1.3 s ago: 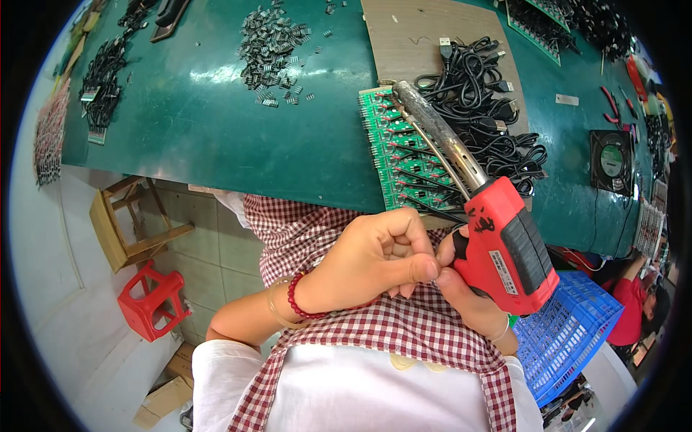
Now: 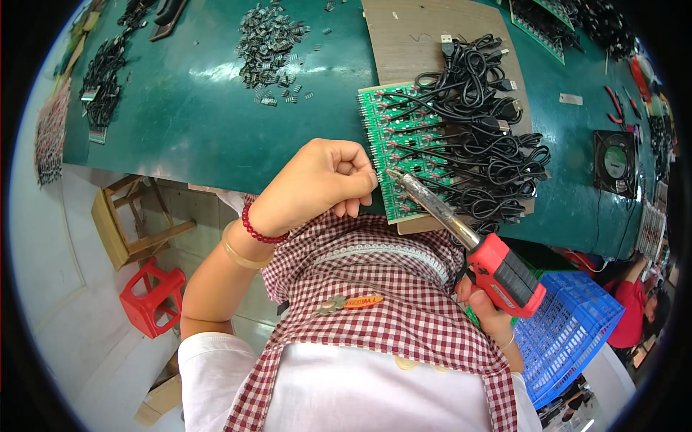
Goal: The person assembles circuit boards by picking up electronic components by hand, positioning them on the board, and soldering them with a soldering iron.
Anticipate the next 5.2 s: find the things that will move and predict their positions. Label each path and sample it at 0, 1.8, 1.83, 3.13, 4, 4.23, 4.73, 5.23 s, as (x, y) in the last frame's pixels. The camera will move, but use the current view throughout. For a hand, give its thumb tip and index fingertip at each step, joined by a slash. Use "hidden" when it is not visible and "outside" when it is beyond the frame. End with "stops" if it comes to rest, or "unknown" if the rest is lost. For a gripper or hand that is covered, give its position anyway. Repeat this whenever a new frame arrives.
red soldering gun: (492, 259) (499, 260) (502, 260) (517, 230) (469, 218) (517, 229) (504, 262) (493, 260)
small black pinned component: hidden hidden hidden (421, 247) (421, 262) (382, 204) (379, 188) (380, 188)
left hand: (372, 179)/(366, 186) (373, 183)/(367, 187) (374, 183)/(366, 188) (410, 246)/(409, 241) (408, 264)/(406, 262) (378, 207)/(374, 212) (374, 194)/(368, 200) (377, 194)/(369, 199)
right hand: (461, 294)/(464, 287) (464, 298)/(465, 286) (468, 296)/(469, 283) (451, 277)/(469, 241) (428, 267)/(437, 238) (469, 267)/(488, 228) (488, 299)/(483, 264) (470, 297)/(472, 266)

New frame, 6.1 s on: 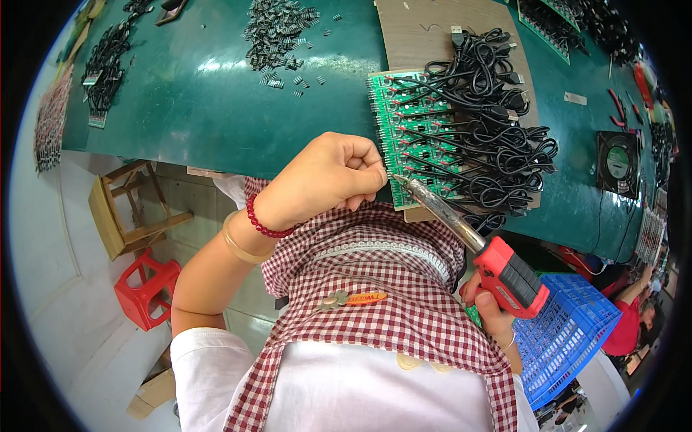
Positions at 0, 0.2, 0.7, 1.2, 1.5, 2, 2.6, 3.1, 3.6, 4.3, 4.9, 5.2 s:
red soldering gun: (496, 262) (498, 264) (502, 258) (507, 258) (498, 259) (530, 231) (531, 207) (501, 214) (507, 222) (500, 262) (501, 262) (494, 261)
small black pinned component: hidden hidden hidden hidden hidden hidden (319, 103) (437, 260) (392, 209) (389, 188) stops
left hand: (386, 178)/(378, 184) (386, 178)/(378, 184) (368, 158)/(362, 168) (308, 85)/(296, 81) (306, 76)/(302, 69) (407, 229)/(410, 223) (312, 108)/(311, 108) (430, 264)/(427, 257) (387, 211)/(386, 214) (385, 187)/(379, 197) unknown
right hand: (468, 294)/(470, 288) (467, 297)/(470, 289) (472, 292)/(474, 281) (481, 296)/(485, 263) (469, 294)/(475, 272) (468, 280)/(488, 237) (461, 252)/(490, 209) (441, 259)/(445, 240) (458, 266)/(471, 230) (476, 297)/(475, 271) (476, 297)/(476, 268) (470, 292)/(467, 282)

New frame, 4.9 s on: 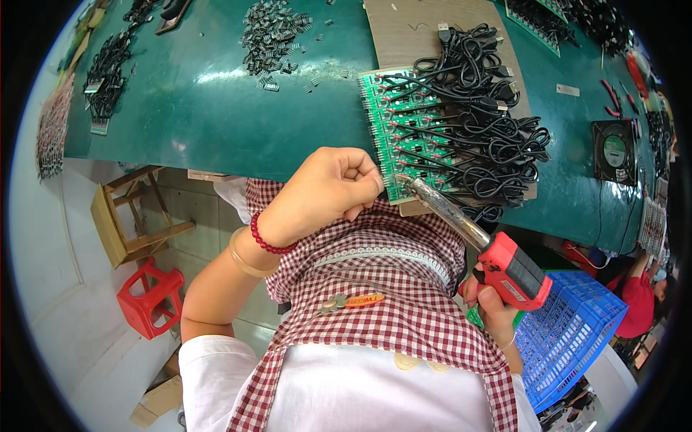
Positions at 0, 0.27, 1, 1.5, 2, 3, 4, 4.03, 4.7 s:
red soldering gun: (502, 256) (494, 256) (496, 260) (499, 268) (507, 265) (503, 217) (494, 211) (491, 211) (519, 259)
small black pinned component: hidden hidden hidden hidden hidden (440, 272) (432, 259) (431, 259) (386, 196)
right hand: (478, 293)/(476, 264) (472, 289)/(468, 278) (465, 296)/(471, 288) (467, 301)/(472, 291) (473, 299)/(478, 284) (446, 267)/(453, 257) (439, 262)/(443, 243) (439, 261)/(445, 240) (489, 296)/(494, 258)

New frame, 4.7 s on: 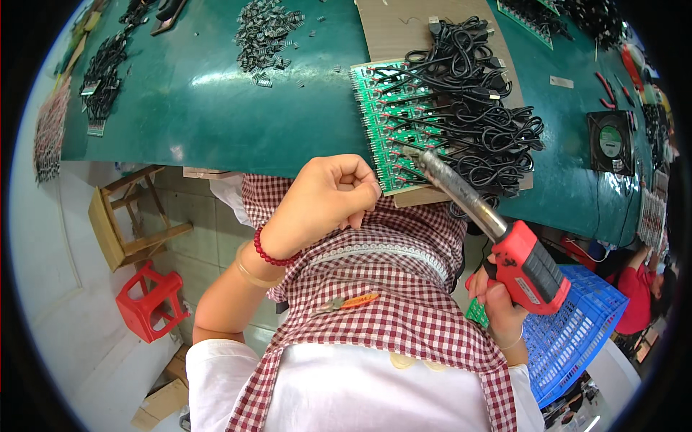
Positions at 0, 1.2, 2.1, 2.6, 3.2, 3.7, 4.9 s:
red soldering gun: (517, 249) (495, 261) (497, 265) (501, 263) (609, 170) outside (492, 11)
left hand: (376, 187)/(372, 196) (377, 188)/(371, 195) (377, 191)/(372, 194) (376, 191)/(372, 194) (363, 107)/(362, 99) (382, 79)/(381, 77) (374, 76)/(389, 71)
right hand: (487, 288)/(492, 250) (467, 297)/(470, 286) (471, 300)/(474, 289) (475, 300)/(479, 276) (602, 213)/(574, 172) (498, 23)/(461, 19) (501, 28)/(465, 23)

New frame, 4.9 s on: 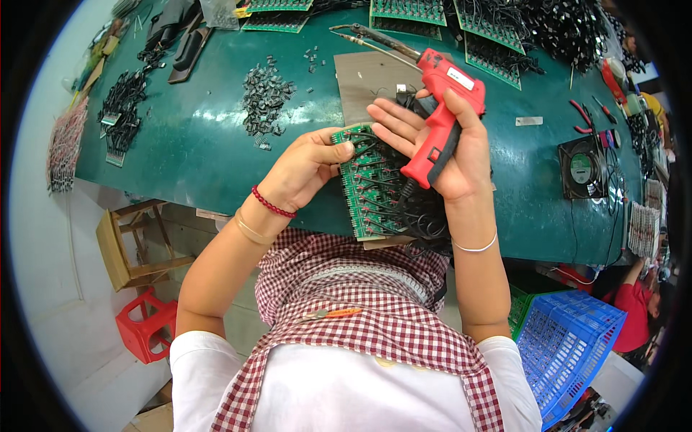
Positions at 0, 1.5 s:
red soldering gun: (443, 78) (556, 190)
green circuit board panel with black USB cables: (394, 181) (419, 174)
left hand: (351, 143)/(365, 136) (103, 133)/(109, 128)
right hand: (450, 93)/(422, 93) (559, 210)/(547, 195)

